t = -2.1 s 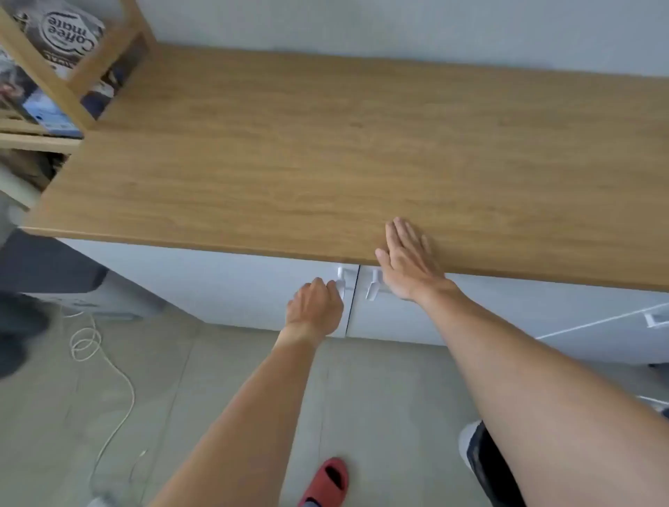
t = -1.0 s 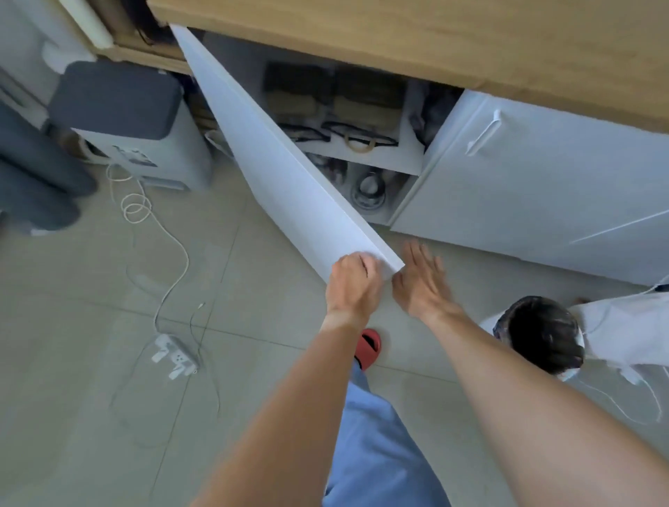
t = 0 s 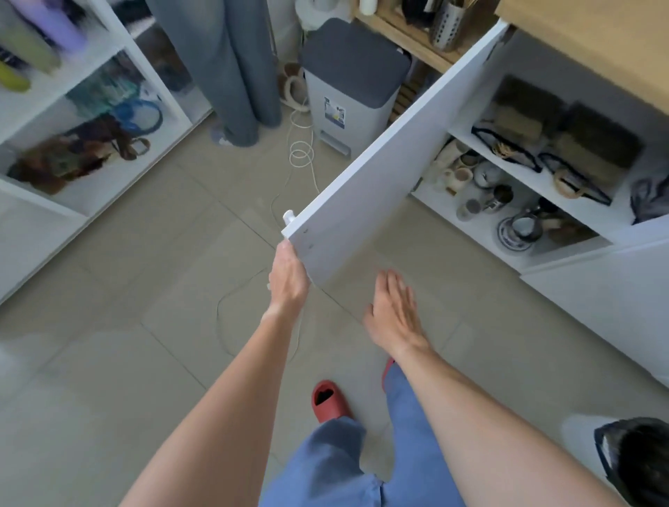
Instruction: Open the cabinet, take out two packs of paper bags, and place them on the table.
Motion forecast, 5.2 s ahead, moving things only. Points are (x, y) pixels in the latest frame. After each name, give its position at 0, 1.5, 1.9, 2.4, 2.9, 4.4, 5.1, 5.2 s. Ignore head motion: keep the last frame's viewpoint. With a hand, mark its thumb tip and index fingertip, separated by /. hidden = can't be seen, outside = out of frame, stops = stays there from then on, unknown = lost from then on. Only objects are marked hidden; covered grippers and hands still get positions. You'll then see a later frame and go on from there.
white cabinet door: (385, 167) (354, 167) stops
striped plastic zip pack for small bags: (520, 120) (490, 154) (527, 153) (648, 7) outside hidden outside outside
striped plastic zip pack for large bags: (591, 155) (591, 155) (591, 155) hidden hidden (576, 171) (631, 181) (659, 170)
stack of small brown paper bags: (516, 128) (509, 145) (562, 133) outside outside hidden outside outside
stack of large brown paper bags: (585, 164) (585, 164) (585, 164) hidden hidden (576, 170) (618, 191) (642, 182)
left hand: (291, 242)/(307, 240) (482, 142)/(473, 153) (508, 144)/(491, 166) outside/(589, 29) outside (565, 138)/(552, 137) (604, 140)/(590, 150) (618, 130)/(605, 135)
right hand: (370, 306)/(385, 270) (511, 164)/(509, 178) (556, 177)/(548, 191) outside outside (610, 175)/(619, 187) outside outside

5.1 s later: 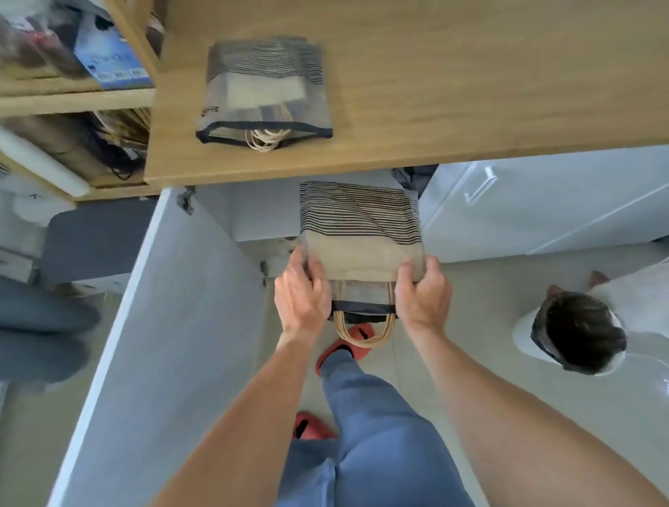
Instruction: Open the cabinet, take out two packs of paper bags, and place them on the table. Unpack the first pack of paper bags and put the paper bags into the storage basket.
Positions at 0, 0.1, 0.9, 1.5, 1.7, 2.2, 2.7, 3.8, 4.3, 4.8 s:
striped plastic zip pack for small bags: (266, 92) (266, 92) (266, 92) (266, 92) (260, 91) (258, 85) (254, 80) (256, 77) (244, 73) (215, 36)
striped plastic zip pack for large bags: (361, 249) (363, 246) (384, 92) stops
stack of small brown paper bags: (266, 94) (266, 94) (266, 94) (266, 94) (266, 94) (259, 92) (255, 102) (280, 135) (262, 141) (244, 106)
stack of large brown paper bags: (362, 257) (363, 258) (386, 93) (380, 91) (387, 92) stops
left hand: (308, 253)/(311, 256) (302, 260)/(303, 255) (344, 80)/(335, 88) (300, 112)/(301, 123) (285, 147)/(281, 140) (259, 141)/(263, 124) (242, 159)/(262, 132) (254, 91)/(251, 89) (207, 84)/(212, 97) (194, 48)/(207, 49)
right hand: (407, 258)/(416, 257) (416, 257)/(429, 254) (429, 76)/(437, 83) (360, 102)/(380, 82) (308, 141)/(319, 108) (324, 135)/(308, 124) (307, 155)/(304, 112) (308, 144)/(285, 112) (273, 163)/(272, 138) (255, 136)/(239, 77)

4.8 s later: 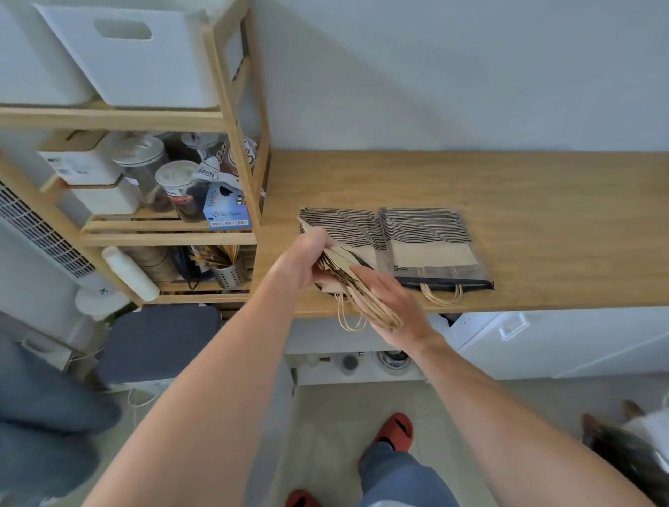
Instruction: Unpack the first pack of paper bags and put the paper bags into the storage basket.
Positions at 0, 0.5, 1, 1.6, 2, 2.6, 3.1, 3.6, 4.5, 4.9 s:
stack of small brown paper bags: (345, 274) (314, 213) (347, 212) (346, 214) (338, 219) (332, 216) (336, 213) (340, 212) (340, 177) (339, 187)
left hand: (332, 249)/(340, 251) (298, 183)/(298, 183) (364, 210)/(350, 209) (347, 200)/(341, 194) (320, 207)/(316, 201) (332, 210)/(320, 190) (327, 211)/(321, 191) (336, 212)/(326, 193) (322, 182)/(318, 178) (326, 183)/(302, 160)
right hand: (361, 303)/(356, 266) (386, 224)/(381, 209) (345, 181)/(335, 204) (334, 192)/(334, 196) (333, 188)/(333, 197) (332, 182)/(336, 200) (338, 177)/(334, 199) (352, 181)/(342, 212) (354, 165)/(345, 173) (374, 154)/(356, 165)

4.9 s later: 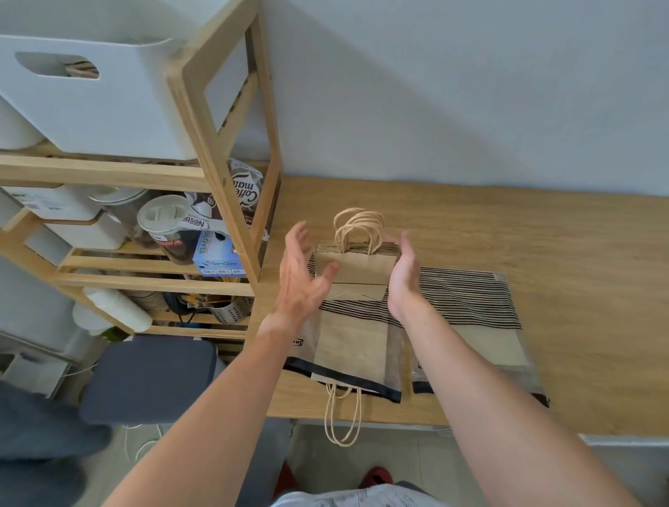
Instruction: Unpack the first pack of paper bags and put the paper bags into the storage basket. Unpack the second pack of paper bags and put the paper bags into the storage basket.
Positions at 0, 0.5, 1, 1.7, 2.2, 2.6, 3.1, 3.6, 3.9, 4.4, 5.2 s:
striped plastic zip pack for large bags: (476, 326) (476, 326) (476, 326) (476, 326) (476, 326) (476, 326) (476, 326) (476, 326) (476, 326) (534, 358) (516, 360)
stack of small brown paper bags: (355, 272) (358, 265) outside outside outside outside outside hidden hidden hidden hidden
stack of large brown paper bags: (487, 343) (487, 343) (487, 343) (487, 343) (487, 343) (487, 343) (487, 343) (487, 343) (487, 343) (557, 383) (614, 434)
left hand: (339, 260)/(310, 226) (338, 269)/(337, 250) outside outside outside outside outside (399, 231)/(382, 213) (477, 366)/(466, 345) (499, 421)/(487, 412) (495, 425)/(493, 436)
right hand: (405, 227)/(380, 232) (381, 271)/(369, 252) outside outside (3, 59)/outside outside outside (451, 243)/(463, 220) (500, 410)/(497, 357) (523, 381)/(522, 373) (524, 398)/(509, 352)

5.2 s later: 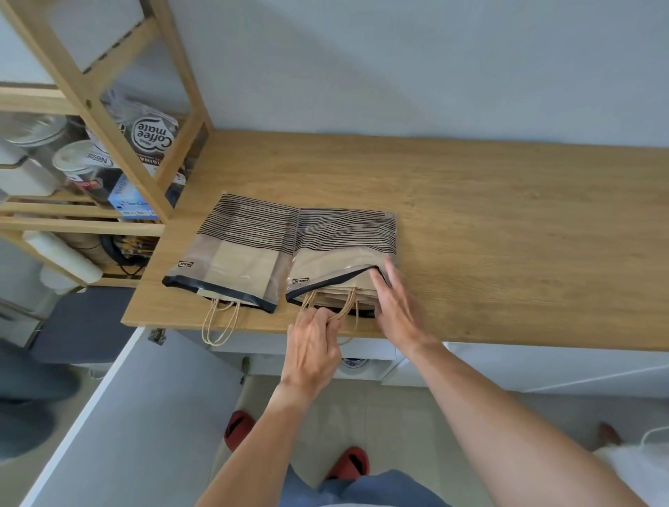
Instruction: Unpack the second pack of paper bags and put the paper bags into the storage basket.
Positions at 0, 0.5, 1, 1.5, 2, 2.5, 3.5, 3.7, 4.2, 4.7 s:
striped plastic zip pack for large bags: (343, 256) (333, 255) (329, 254) (330, 257) (331, 254) (362, 239) (364, 220) (349, 231) (373, 234) (376, 233)
stack of large brown paper bags: (340, 274) (331, 272) (326, 276) (326, 282) (337, 281) (370, 268) (362, 268) (347, 299) (367, 293) (363, 300)
left hand: (331, 317)/(333, 328) (320, 311)/(319, 334) (332, 320)/(323, 340) (335, 338)/(324, 353) (301, 272)/(278, 278) (341, 250)/(324, 243) (335, 235)/(322, 221) (376, 266)/(368, 249) (361, 265)/(350, 253) (352, 285)/(333, 294)
right hand: (387, 309)/(374, 269) (357, 308)/(362, 266) (343, 302)/(354, 279) (342, 305)/(346, 281) (367, 304)/(352, 286) (404, 278)/(397, 268) (395, 282)/(381, 267) (390, 303)/(371, 287) (394, 317)/(384, 290) (400, 337)/(391, 290)

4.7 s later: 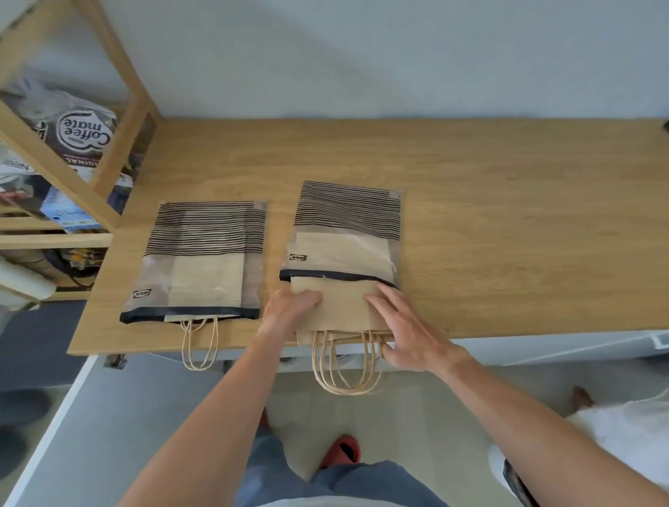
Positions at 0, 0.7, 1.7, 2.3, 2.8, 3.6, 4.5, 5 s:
striped plastic zip pack for large bags: (345, 235) (337, 238) (338, 215) (366, 230) stops
stack of large brown paper bags: (340, 301) (331, 301) (344, 304) (336, 250) (309, 247) (304, 249) (310, 259) (316, 259)
left hand: (324, 291)/(305, 299) (298, 308)/(292, 298) (311, 322)/(329, 314) (317, 272)/(322, 286) (304, 229)/(304, 227) (261, 254)/(280, 209) (315, 242)/(284, 218) (309, 268)/(319, 264)
right hand: (379, 341)/(367, 293) (350, 275)/(353, 268) (382, 270)/(386, 276) (341, 226)/(340, 220) (285, 197)/(294, 205) (312, 190)/(299, 227) (303, 192)/(312, 210) (290, 231)/(302, 230)

